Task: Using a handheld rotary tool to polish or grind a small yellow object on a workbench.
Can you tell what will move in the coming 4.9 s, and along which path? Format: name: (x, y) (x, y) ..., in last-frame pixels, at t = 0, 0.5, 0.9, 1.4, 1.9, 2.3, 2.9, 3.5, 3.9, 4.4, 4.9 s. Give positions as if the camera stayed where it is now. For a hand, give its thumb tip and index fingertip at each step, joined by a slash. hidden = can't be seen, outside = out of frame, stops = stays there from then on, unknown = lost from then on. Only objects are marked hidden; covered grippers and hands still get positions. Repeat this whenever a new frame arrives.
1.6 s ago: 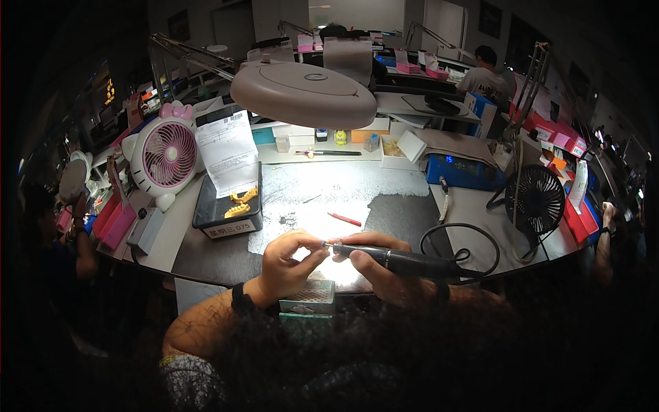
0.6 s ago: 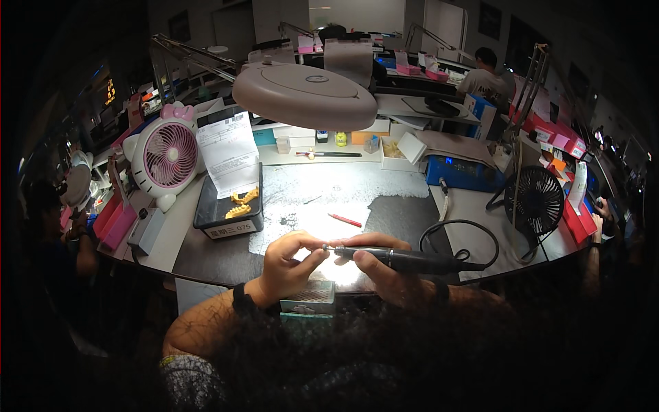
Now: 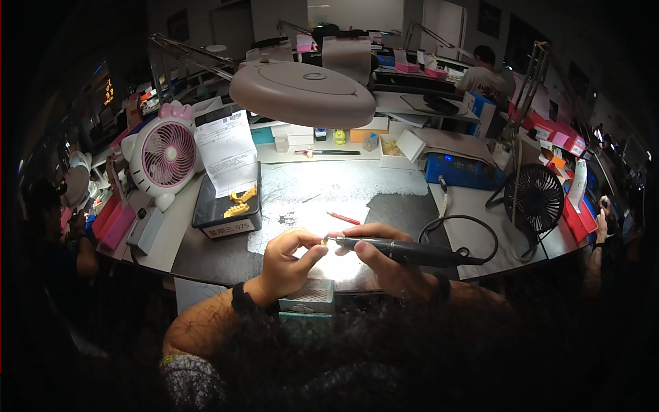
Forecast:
dark gray handheld rotary tool: (395, 250) (396, 251) (383, 233) (368, 248) (380, 245) (375, 251) (368, 260) (366, 257) (362, 261) (366, 259) (369, 259)
small yellow tooth die: hidden hidden (360, 236) (352, 240) (342, 245) (337, 249) stops
left hand: (321, 250)/(319, 241) (320, 249)/(319, 243) (323, 243)/(320, 239) (328, 246)/(327, 240) (331, 248)/(330, 238) (332, 253)/(333, 244) (330, 252)/(331, 246) stops
right hand: (356, 247)/(343, 236) (352, 247)/(341, 236) (359, 224)/(356, 207) (364, 229)/(351, 221) (347, 243)/(342, 225) (340, 253)/(338, 226) stops

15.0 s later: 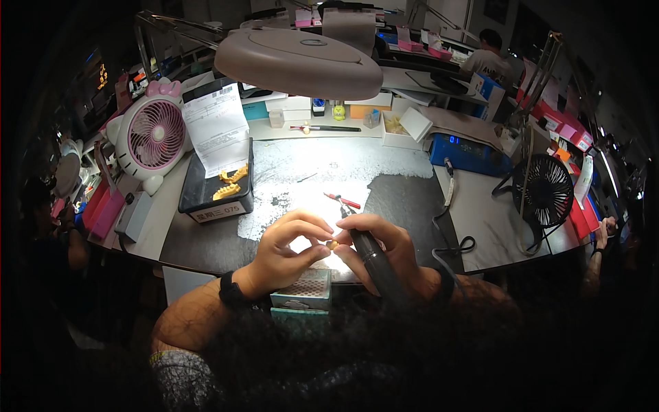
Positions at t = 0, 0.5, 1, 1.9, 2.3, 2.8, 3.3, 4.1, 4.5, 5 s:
left hand: (329, 250)/(330, 240) (328, 253)/(331, 243) (327, 252)/(325, 242) (327, 256)/(325, 243) (329, 258)/(327, 248) (328, 257)/(320, 248) (327, 254)/(319, 247) (325, 249)/(323, 246) (325, 251)/(330, 242) (326, 250)/(330, 242)

